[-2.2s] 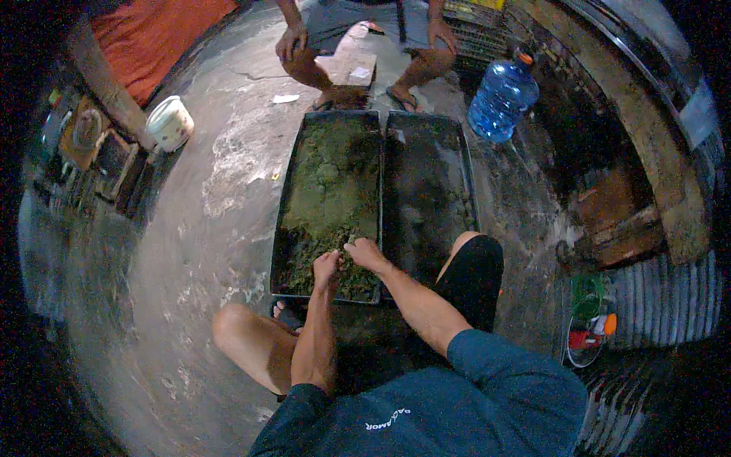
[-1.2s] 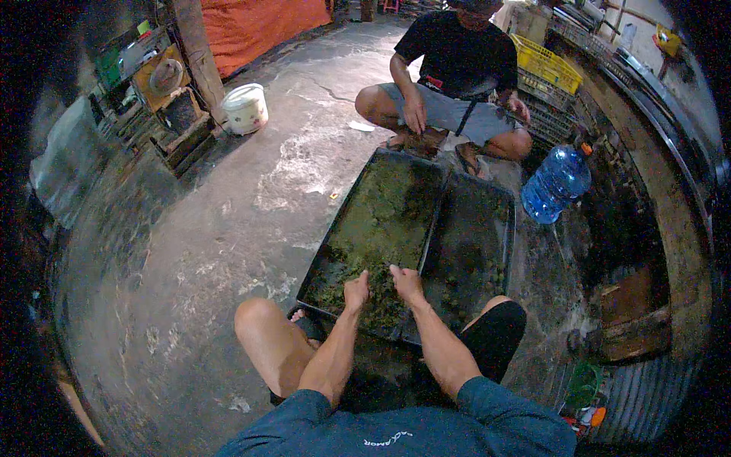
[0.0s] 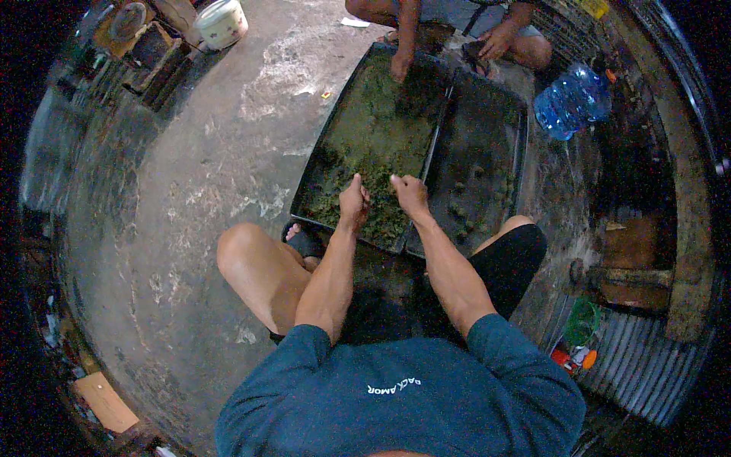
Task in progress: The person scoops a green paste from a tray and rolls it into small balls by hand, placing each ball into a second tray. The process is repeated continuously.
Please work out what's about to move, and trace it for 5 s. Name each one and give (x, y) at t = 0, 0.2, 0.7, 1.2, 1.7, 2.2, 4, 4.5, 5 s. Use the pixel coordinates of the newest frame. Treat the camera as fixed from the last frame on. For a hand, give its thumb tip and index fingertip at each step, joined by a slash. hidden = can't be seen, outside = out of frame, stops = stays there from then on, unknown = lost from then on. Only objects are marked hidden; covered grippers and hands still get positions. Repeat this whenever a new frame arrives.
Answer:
green paste ball: (362, 200) (370, 193) (359, 195) (360, 192) (353, 196) (401, 224) hidden hidden hidden
green paste ball: (401, 189) (405, 186) (401, 185) (410, 183) (412, 198) (457, 204) hidden hidden hidden
left hand: (360, 174)/(365, 189) (366, 171)/(373, 182) (355, 170)/(364, 182) (354, 167)/(360, 180) (347, 174)/(358, 187) (398, 205)/(402, 210) (374, 193)/(378, 206) (369, 193)/(375, 202) (369, 192)/(371, 203)
right hand: (395, 177)/(399, 182) (395, 173)/(399, 178) (396, 173)/(400, 184) (409, 163)/(405, 178) (419, 176)/(411, 190) (454, 199)/(453, 195) (397, 196)/(392, 194) (391, 189)/(395, 200) (384, 192)/(396, 200)

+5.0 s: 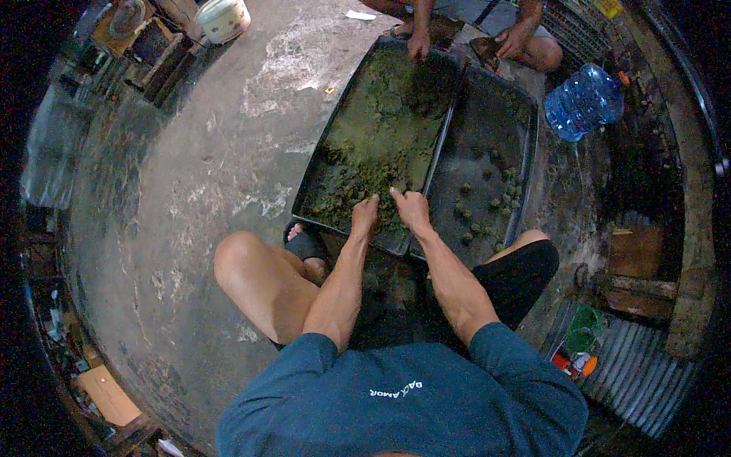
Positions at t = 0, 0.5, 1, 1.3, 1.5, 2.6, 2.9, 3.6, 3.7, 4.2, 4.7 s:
green paste ball: (401, 203) (394, 199) (400, 198) (401, 192) (383, 199) (412, 190) (408, 192) (412, 196) stops
left hand: (379, 191)/(380, 202) (377, 187)/(380, 198) (379, 192)/(381, 200) (370, 187)/(375, 197) (365, 183)/(376, 190) (367, 181)/(375, 189) (366, 180)/(373, 190) (364, 179)/(376, 188) (365, 180)/(376, 191) (359, 178)/(372, 190) (358, 183)/(371, 191)
right hand: (395, 192)/(406, 201) (392, 191)/(395, 196) (395, 189)/(398, 192) (391, 185)/(393, 187) (375, 198)/(373, 193) (410, 173)/(406, 190) (407, 173)/(404, 181) (416, 172)/(410, 185) (411, 176)/(409, 190) stops

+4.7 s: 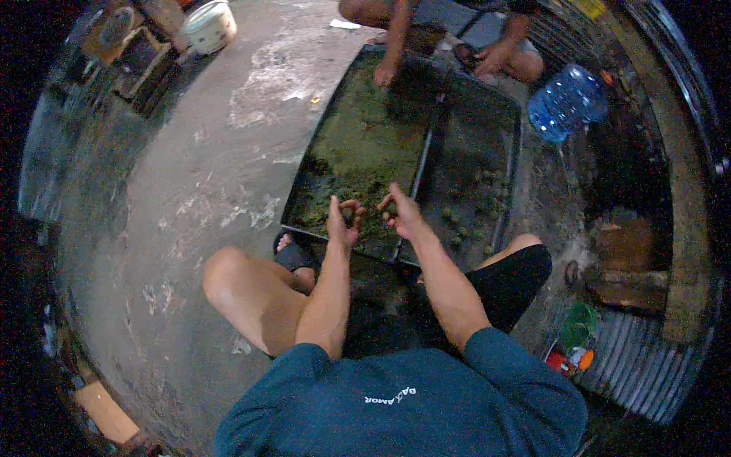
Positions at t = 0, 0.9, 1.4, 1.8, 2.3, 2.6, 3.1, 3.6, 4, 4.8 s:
green paste ball: hidden hidden hidden hidden hidden (378, 214) (373, 217) (393, 202) (386, 207) (376, 210)
left hand: (337, 196)/(351, 203) (313, 214)/(321, 212) (314, 213)/(321, 211) (318, 216)/(326, 214) (357, 204)/(369, 217) (362, 202)/(368, 215) (357, 201)/(369, 221) (357, 192)/(358, 211) (362, 197)/(367, 203) (358, 194)/(363, 202)
right hand: (393, 185)/(386, 200) (374, 200)/(377, 202) (365, 234)/(353, 220) (385, 254)/(385, 253) (369, 234)/(366, 215) (377, 216)/(376, 210) (369, 220)/(377, 214) (384, 193)/(388, 200) (379, 198)/(384, 202) (371, 209)/(370, 201)

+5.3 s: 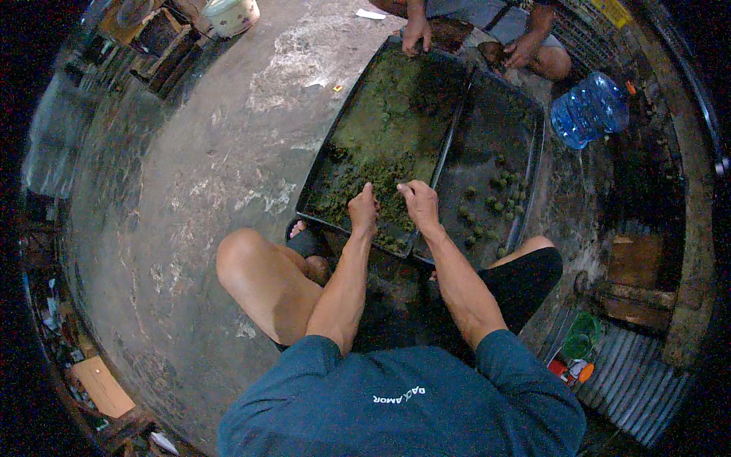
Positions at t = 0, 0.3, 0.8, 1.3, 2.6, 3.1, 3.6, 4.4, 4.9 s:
green paste ball: (372, 206) (378, 204) (379, 206) (374, 204) (381, 197) (382, 201) (379, 198) (360, 197) hidden
green paste ball: (409, 197) (413, 195) (417, 197) (420, 198) (413, 196) (412, 195) (393, 194) (417, 195) (487, 217)
left hand: (370, 183)/(376, 200) (376, 184)/(382, 197) (375, 183)/(383, 193) (368, 180)/(374, 196) (378, 174)/(385, 183) (376, 177)/(388, 190) (373, 177)/(389, 179) (350, 179)/(364, 187) (419, 204)/(425, 212)
right hand: (402, 186)/(406, 187) (409, 180)/(413, 189) (409, 184)/(412, 193) (417, 179)/(414, 192) (417, 176)/(413, 190) (408, 184)/(407, 189) (397, 200)/(397, 177) (420, 174)/(411, 187) (483, 206)/(485, 203)

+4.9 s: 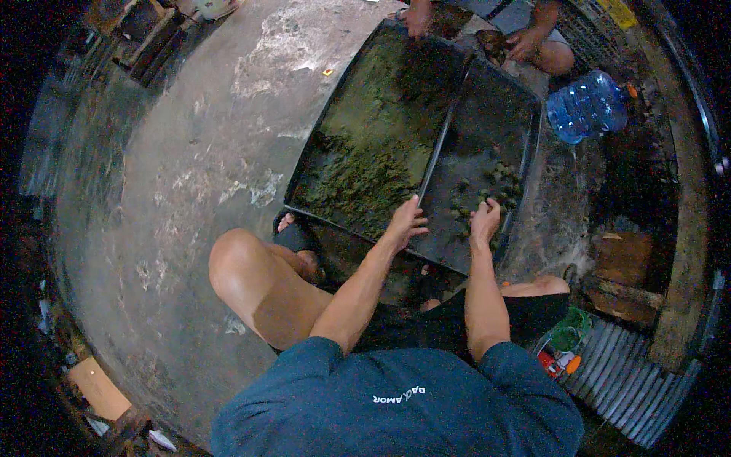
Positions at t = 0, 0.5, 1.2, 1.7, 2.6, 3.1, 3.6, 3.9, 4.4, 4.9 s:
left hand: (412, 198)/(417, 205) (330, 199)/(336, 198) (327, 196)/(334, 194) (364, 181)/(373, 198) (371, 184)/(378, 194) (368, 176)/(373, 192) (369, 187)/(366, 194) (367, 180)/(377, 186) (368, 180)/(380, 183) (364, 176)/(373, 187)
right hand: (477, 201)/(479, 198) (374, 185)/(376, 181) (390, 243)/(381, 241) (378, 214)/(375, 199) (389, 190)/(399, 195) (382, 197)/(383, 189) (391, 184)/(398, 188) (392, 178)/(395, 185) (399, 175)/(395, 185) (405, 172)/(403, 187)

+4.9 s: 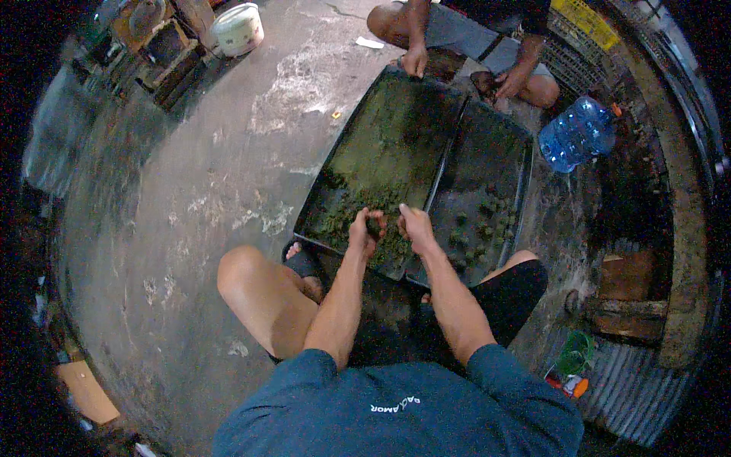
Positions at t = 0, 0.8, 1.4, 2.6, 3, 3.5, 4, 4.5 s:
green paste ball: (404, 222) (407, 225) (402, 222) (414, 221) (477, 244) hidden hidden hidden
green paste clump: hidden hidden hidden hidden hidden hidden (376, 254) (380, 230)
left hand: (366, 208)/(374, 218) (359, 210)/(369, 220) (360, 208)/(371, 220) (356, 207)/(368, 217) (419, 230)/(425, 240) (321, 236)/(326, 234) (336, 239)/(341, 239) (372, 208)/(381, 222)
right hand: (403, 204)/(402, 217) (415, 202)/(405, 214) (405, 203)/(398, 212) (416, 206)/(410, 213) (471, 233)/(473, 231) (362, 232)/(350, 217) (380, 259)/(371, 248) (382, 238)/(378, 216)

